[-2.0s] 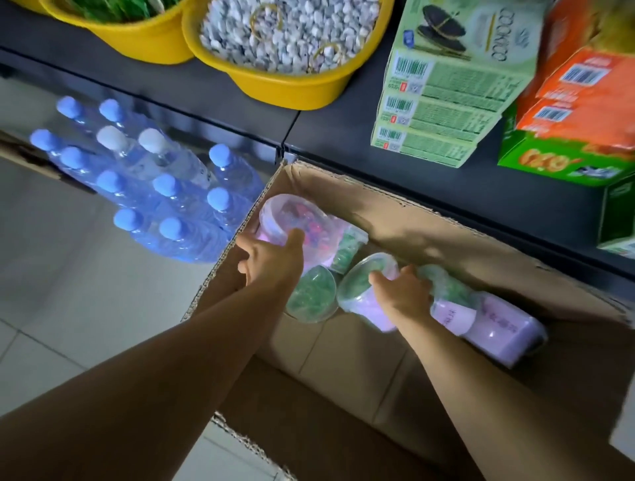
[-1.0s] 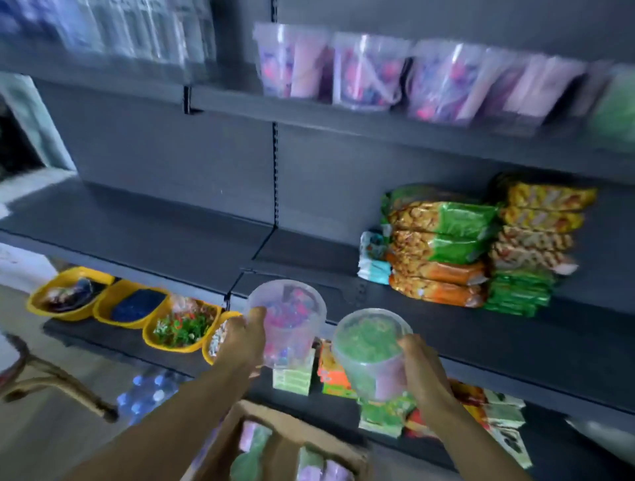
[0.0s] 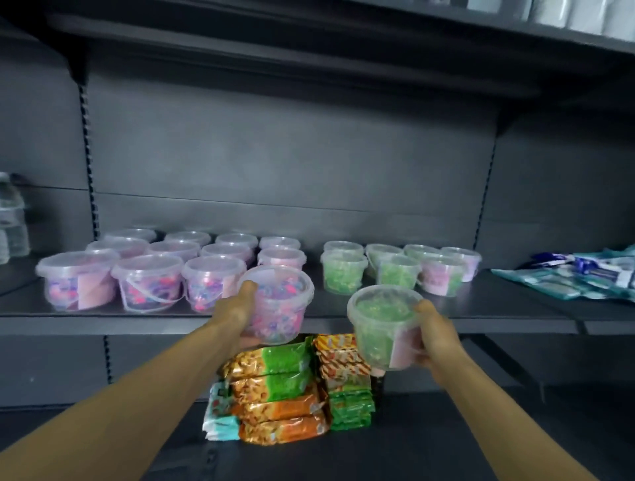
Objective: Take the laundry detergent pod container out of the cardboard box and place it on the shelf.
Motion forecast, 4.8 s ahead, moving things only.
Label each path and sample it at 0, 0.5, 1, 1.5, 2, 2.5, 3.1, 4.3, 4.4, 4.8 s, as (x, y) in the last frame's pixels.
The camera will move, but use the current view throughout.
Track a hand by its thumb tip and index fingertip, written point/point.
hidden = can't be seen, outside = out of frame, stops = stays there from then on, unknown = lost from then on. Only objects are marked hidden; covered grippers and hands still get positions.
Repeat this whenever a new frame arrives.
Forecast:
tub of purple and pink detergent pods: (277, 303) (289, 284) (290, 282) (293, 280) (295, 284) (291, 284) (291, 284) hidden hidden hidden
tub of green detergent pods: (386, 325) (366, 288) (350, 287) (340, 289) (352, 291) (344, 286) (339, 282) hidden hidden hidden
left hand: (253, 284)/(251, 296) (272, 262)/(266, 277) (300, 284)/(256, 273) (286, 289)/(270, 264) (284, 287)/(268, 267) (276, 303)/(261, 270) (249, 326)/(236, 292) outside outside outside
right hand: (412, 303)/(404, 314) (386, 269)/(381, 279) (370, 265)/(363, 279) (366, 269)/(365, 280) (373, 273)/(371, 285) (357, 270)/(376, 262) (331, 299)/(338, 265) outside outside outside

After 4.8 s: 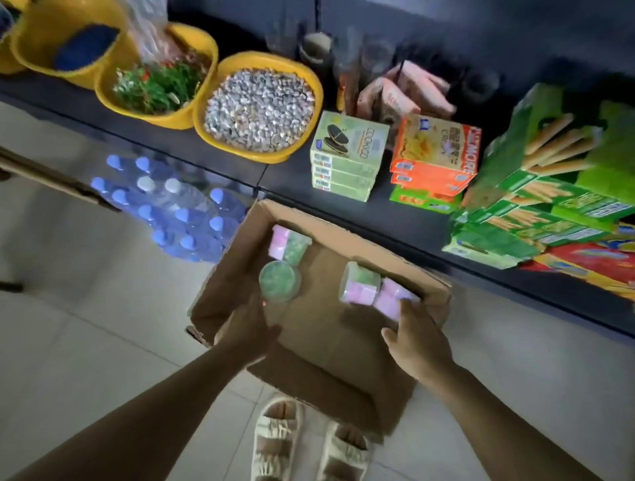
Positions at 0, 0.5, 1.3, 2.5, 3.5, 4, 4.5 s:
tub of green detergent pods: (279, 281) (279, 280) (302, 287) (300, 324) (322, 297) hidden hidden
tub of green detergent pods: (360, 285) (351, 282) (339, 297) (353, 326) (404, 317) hidden hidden
left hand: (280, 322)/(262, 297) (270, 282)/(253, 283) (294, 286)/(276, 280) (290, 310)/(284, 306) (313, 286)/(302, 275) unknown
right hand: (381, 323)/(398, 298) (341, 282)/(370, 269) (339, 293)/(361, 291) (357, 325)/(367, 328) (419, 322)/(424, 315) unknown

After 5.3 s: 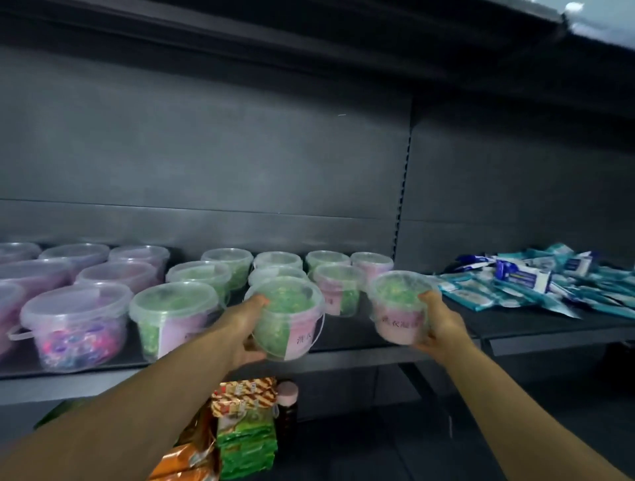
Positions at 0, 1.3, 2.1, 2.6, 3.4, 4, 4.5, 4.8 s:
tub of green detergent pods: (286, 316) (304, 318) (325, 308) stops
tub of green detergent pods: (402, 306) (392, 283) stops
left hand: (273, 299)/(270, 306) (284, 297)/(290, 305) (246, 361)/(241, 328) outside outside outside unknown
right hand: (417, 292)/(418, 309) (322, 313)/(330, 279) (265, 345)/(277, 298) outside outside outside unknown

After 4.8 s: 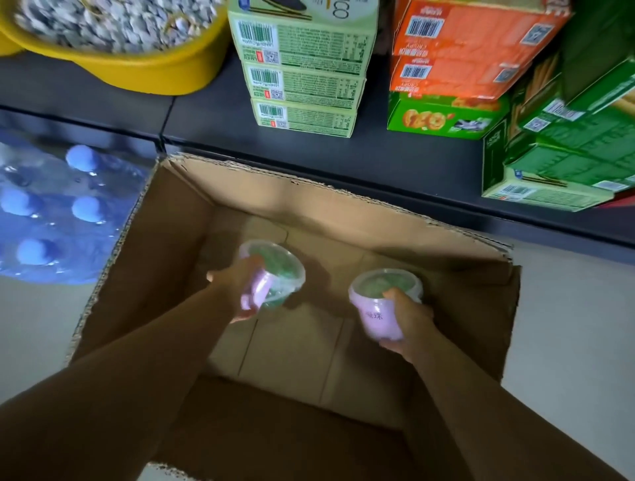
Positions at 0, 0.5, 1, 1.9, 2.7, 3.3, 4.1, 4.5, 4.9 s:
tub of green detergent pods: (249, 252) (263, 296) hidden hidden hidden hidden hidden hidden hidden
tub of green detergent pods: (384, 303) (509, 294) hidden hidden hidden hidden hidden hidden hidden
right hand: (379, 282)/(397, 303) (596, 272)/(590, 271) unknown

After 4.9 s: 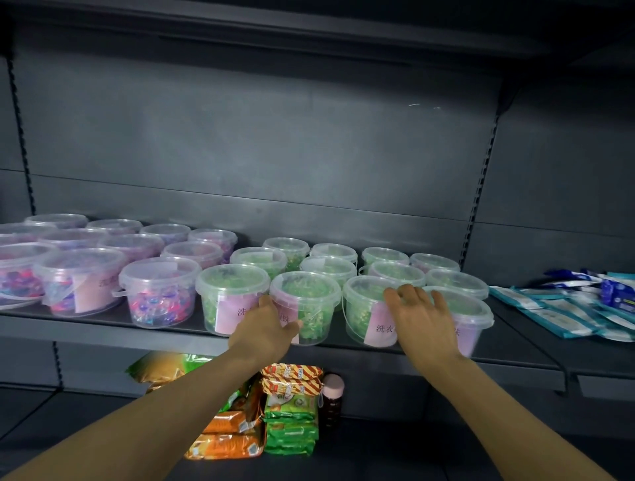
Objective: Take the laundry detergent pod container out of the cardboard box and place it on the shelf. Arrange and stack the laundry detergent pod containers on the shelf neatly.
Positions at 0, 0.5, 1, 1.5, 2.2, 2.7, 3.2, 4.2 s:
tub of green detergent pods: (286, 249) (286, 249) (286, 249) (286, 249) (286, 249) (287, 249) (283, 246) (289, 236)
left hand: (297, 319)/(275, 303) (273, 321)/(258, 298) (190, 318)/(184, 294) (209, 279)/(217, 263) (265, 240)/(265, 238) (262, 236)/(273, 236) (264, 240)/(270, 244) (314, 253)/(327, 245)
right hand: (428, 357)/(406, 320) (361, 318)/(361, 279) (280, 305)/(287, 266) (308, 295)/(330, 266) (306, 244)/(299, 233) (304, 257)/(303, 245) (305, 252)/(300, 246) (348, 245)/(343, 246)

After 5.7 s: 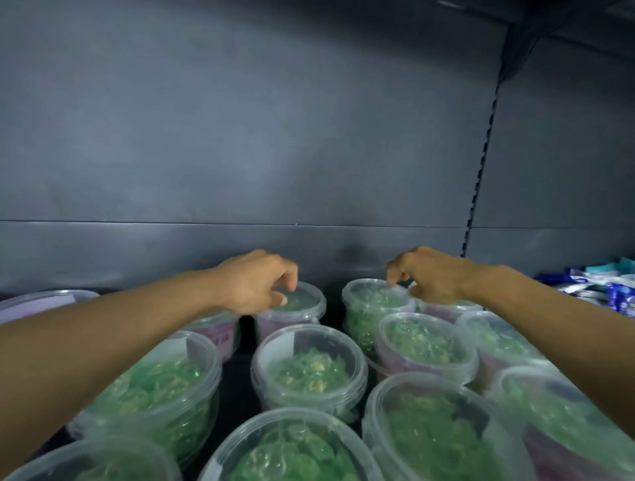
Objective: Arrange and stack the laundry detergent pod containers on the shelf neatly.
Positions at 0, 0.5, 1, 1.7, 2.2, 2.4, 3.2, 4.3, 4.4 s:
tub of green detergent pods: (377, 307) (400, 296) (408, 291) (438, 291) stops
tub of green detergent pods: (446, 307) (446, 307) (446, 307) (446, 307) (435, 299) (432, 299) (452, 296) stops
left hand: (287, 299)/(293, 292) (347, 296)/(359, 289) (347, 304)/(350, 294) (357, 293)/(365, 288) (405, 298)/(417, 293) (404, 298)/(419, 293) (437, 319)/(434, 293) (464, 368)/(436, 305) (464, 366)/(439, 308)
right hand: (413, 287)/(390, 285) (388, 303)/(398, 299) (395, 304)/(395, 297) (438, 278)/(424, 264) (458, 294)/(446, 292) (447, 284)/(430, 277) (481, 292)/(466, 269) (522, 320)/(494, 323) (519, 318)/(493, 319)

